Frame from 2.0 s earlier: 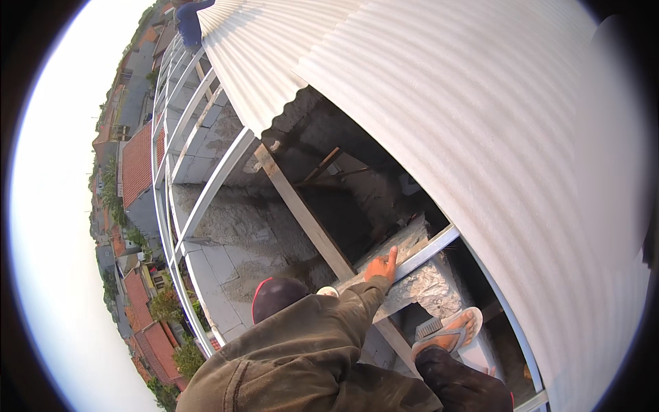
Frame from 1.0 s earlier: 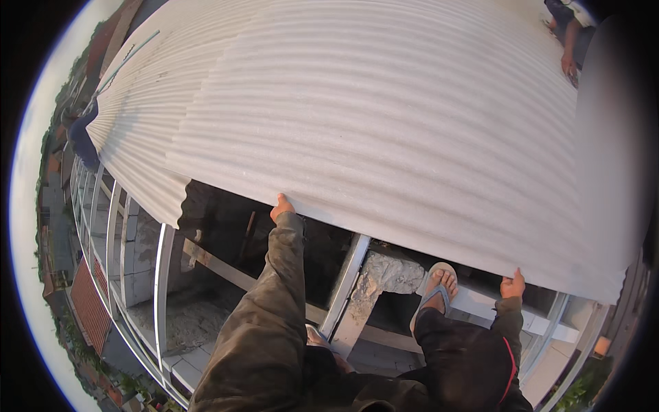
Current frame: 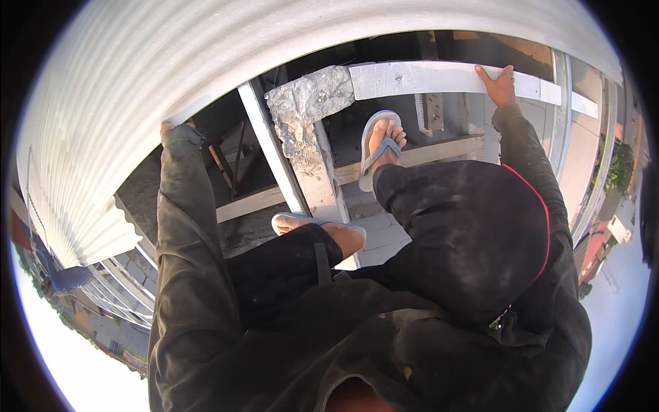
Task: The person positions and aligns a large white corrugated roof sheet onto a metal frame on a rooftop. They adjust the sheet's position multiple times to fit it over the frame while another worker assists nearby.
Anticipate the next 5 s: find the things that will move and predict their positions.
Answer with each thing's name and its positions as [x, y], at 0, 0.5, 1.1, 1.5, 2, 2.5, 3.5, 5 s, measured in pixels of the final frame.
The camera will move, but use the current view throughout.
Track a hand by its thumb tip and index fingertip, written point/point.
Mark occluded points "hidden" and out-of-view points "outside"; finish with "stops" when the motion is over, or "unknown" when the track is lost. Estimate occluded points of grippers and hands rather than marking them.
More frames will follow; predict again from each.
large white corrugated roof sheet: [175, 46] outside stops
left hand: [158, 123]/[166, 116] [238, 108]/[245, 125] [232, 123]/[234, 150] [277, 151]/[241, 178] [297, 154]/[250, 182] [304, 156]/[256, 184] [305, 152]/[255, 181] [275, 141]/[229, 175]
right hand: [474, 65]/[510, 64] [467, 67]/[505, 66] [549, 139]/[564, 140] [549, 134]/[561, 138] [548, 135]/[563, 139] [548, 135]/[563, 140] [550, 135]/[567, 141] [555, 132]/[564, 127]

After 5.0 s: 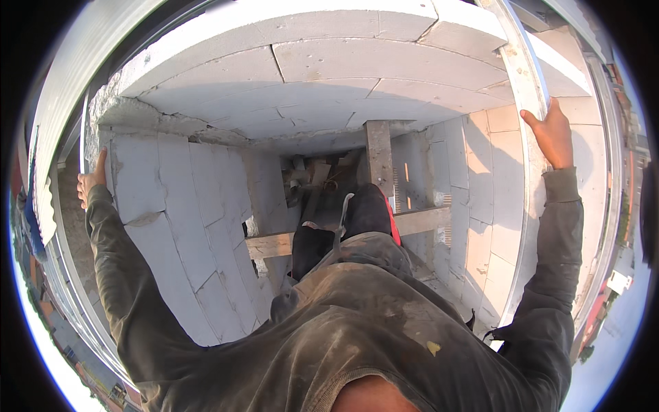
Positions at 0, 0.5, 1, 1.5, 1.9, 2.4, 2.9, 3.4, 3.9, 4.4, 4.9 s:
large white corrugated roof sheet: [88, 51] [88, 51] [88, 51] outside outside outside outside outside outside outside outside
left hand: [105, 151]/[80, 176] [108, 154]/[81, 178] [152, 48]/[122, 43] outside outside outside outside outside [182, 37]/outside [186, 71]/[168, 34] [140, 277]/[111, 286]
right hand: [527, 110]/[542, 101] [525, 112]/[545, 103] [545, 35]/[558, 36] outside outside outside outside outside [567, 64]/[557, 39] [551, 40]/outside outside

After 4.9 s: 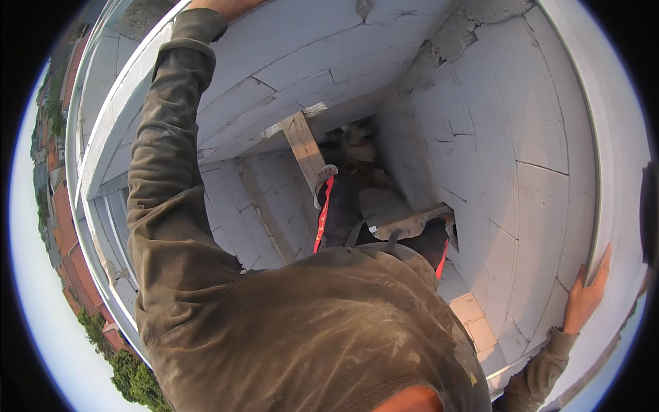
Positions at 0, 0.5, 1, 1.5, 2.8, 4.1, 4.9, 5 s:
large white corrugated roof sheet: [623, 134] [632, 149] hidden hidden hidden hidden hidden hidden
right hand: [590, 268]/[611, 244] [586, 265]/[608, 245] [586, 262]/[615, 254] [592, 101]/[567, 105] [577, 104]/[576, 104] [559, 143]/[553, 136] [527, 167]/[530, 169] [521, 177]/[525, 177]

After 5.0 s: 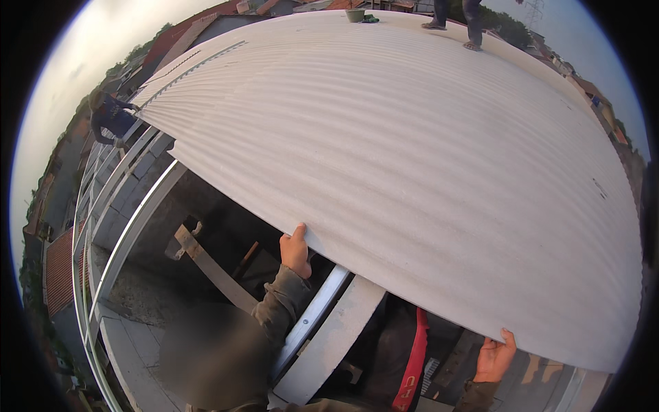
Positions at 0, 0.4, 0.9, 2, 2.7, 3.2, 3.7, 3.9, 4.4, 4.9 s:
large white corrugated roof sheet: [386, 154] [448, 178] [425, 152] [567, 230] [557, 224] [545, 234] [541, 237] [542, 233] [549, 235] [514, 210]
left hand: [304, 222]/[306, 223] [293, 208]/[297, 209] [292, 189]/[290, 189] [520, 285]/[506, 267] [535, 293]/[526, 284] [527, 296]/[517, 288] [524, 298]/[515, 289] [525, 293]/[513, 285] [524, 296]/[516, 284] [491, 308]/[469, 297]
right hand: [506, 332]/[507, 321] [524, 361]/[521, 353] unknown

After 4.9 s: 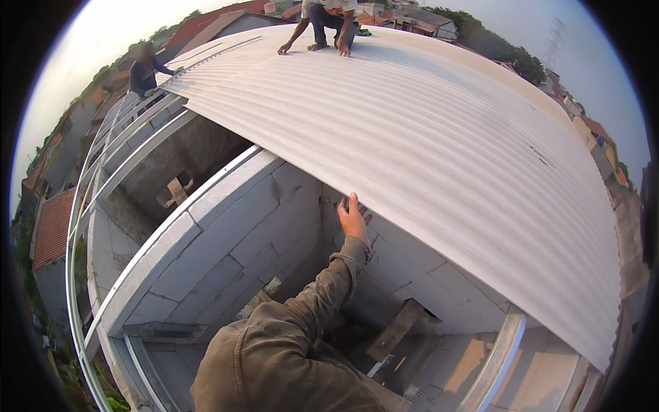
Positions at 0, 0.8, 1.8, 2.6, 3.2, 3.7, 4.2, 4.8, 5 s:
large white corrugated roof sheet: [366, 118] [370, 119] [412, 151] [415, 157] [448, 157] [487, 177] [502, 197] [492, 184] [492, 179]
left hand: [349, 193]/[344, 197] [337, 187]/[342, 191] [376, 203]/[378, 208] [371, 183]/[366, 184] [351, 177]/[349, 177] [343, 173]/[341, 173] [348, 180]/[348, 181] [351, 197]/[341, 187] [356, 195]/[346, 184]
right hand: outside outside outside outside/[482, 406] [521, 377]/[512, 365] [563, 328]/[553, 326] [571, 339]/[568, 348] [572, 328]/[570, 338] [572, 323]/[572, 335]

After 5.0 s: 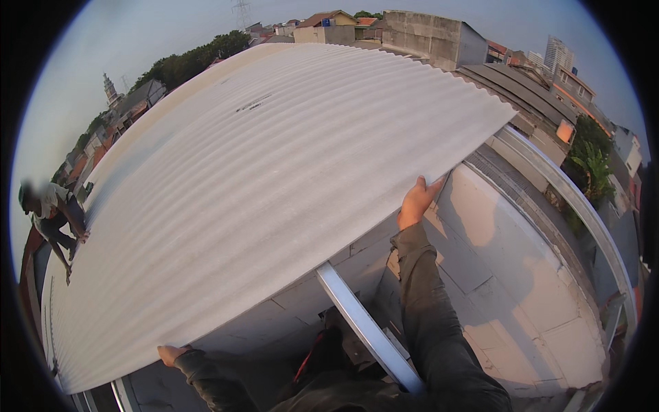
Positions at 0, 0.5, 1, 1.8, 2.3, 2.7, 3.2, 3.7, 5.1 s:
large white corrugated roof sheet: [185, 232] [203, 227] [114, 296] [112, 293] [114, 287] [164, 254] [189, 230] [179, 241] [131, 283]
left hand: [178, 344]/[166, 346] [158, 314]/[165, 322] [157, 336]/[163, 340] [160, 311]/[155, 309] [158, 316]/[155, 315] [152, 323]/[152, 321] [155, 320]/[155, 320] [201, 291]/[185, 286] [208, 287]/[189, 279]
right hand: [425, 179]/[444, 178] [427, 178]/[455, 182] [412, 176]/[436, 157] [377, 184]/[379, 159] [429, 195]/[435, 180] [415, 200]/[431, 186] [378, 226]/[403, 202] [369, 374]/[381, 323] [386, 366]/[390, 317]

